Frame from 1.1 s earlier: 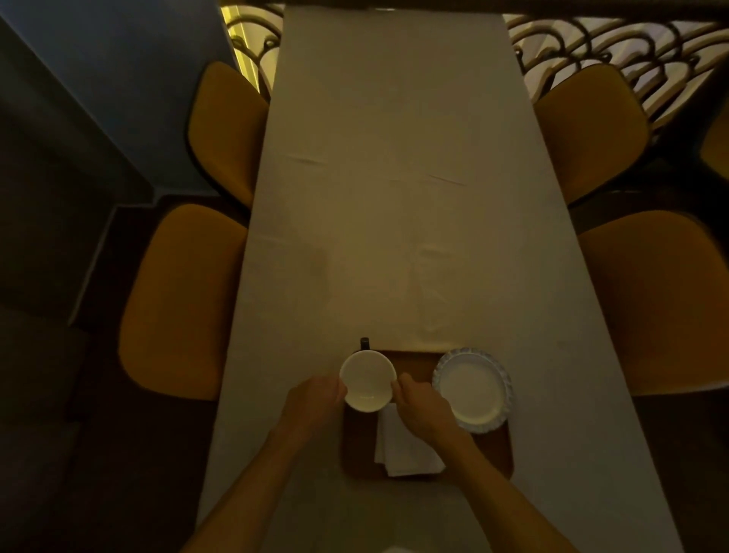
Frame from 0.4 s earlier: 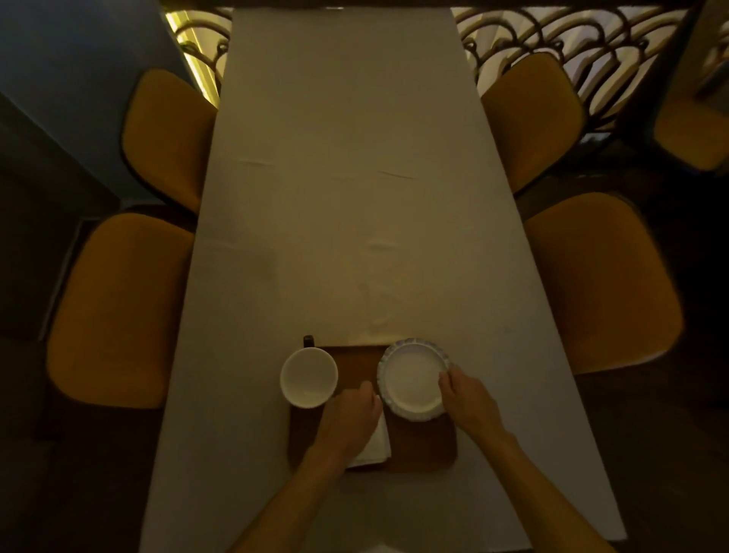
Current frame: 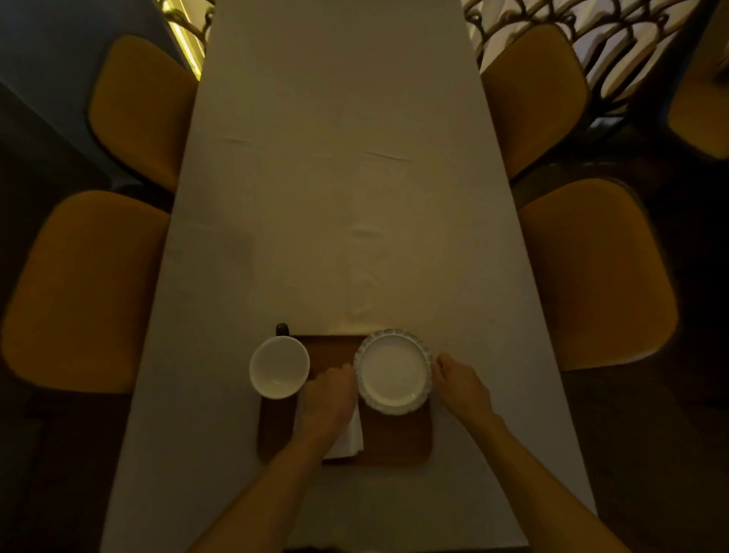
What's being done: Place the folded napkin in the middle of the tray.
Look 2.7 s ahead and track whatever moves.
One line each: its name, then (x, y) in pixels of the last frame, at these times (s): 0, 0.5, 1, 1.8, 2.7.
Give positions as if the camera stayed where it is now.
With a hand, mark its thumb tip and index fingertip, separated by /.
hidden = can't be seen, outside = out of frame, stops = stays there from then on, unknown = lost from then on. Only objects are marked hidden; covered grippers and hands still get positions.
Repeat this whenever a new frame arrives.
left hand: (343, 384)/(346, 386) (347, 370)/(347, 379) (351, 364)/(349, 372) (322, 405)/(320, 416) (314, 438)/(308, 396)
right hand: (434, 360)/(442, 379) (434, 370)/(443, 385) (430, 372)/(438, 383) (396, 404)/(404, 425) (342, 443)/(353, 400)

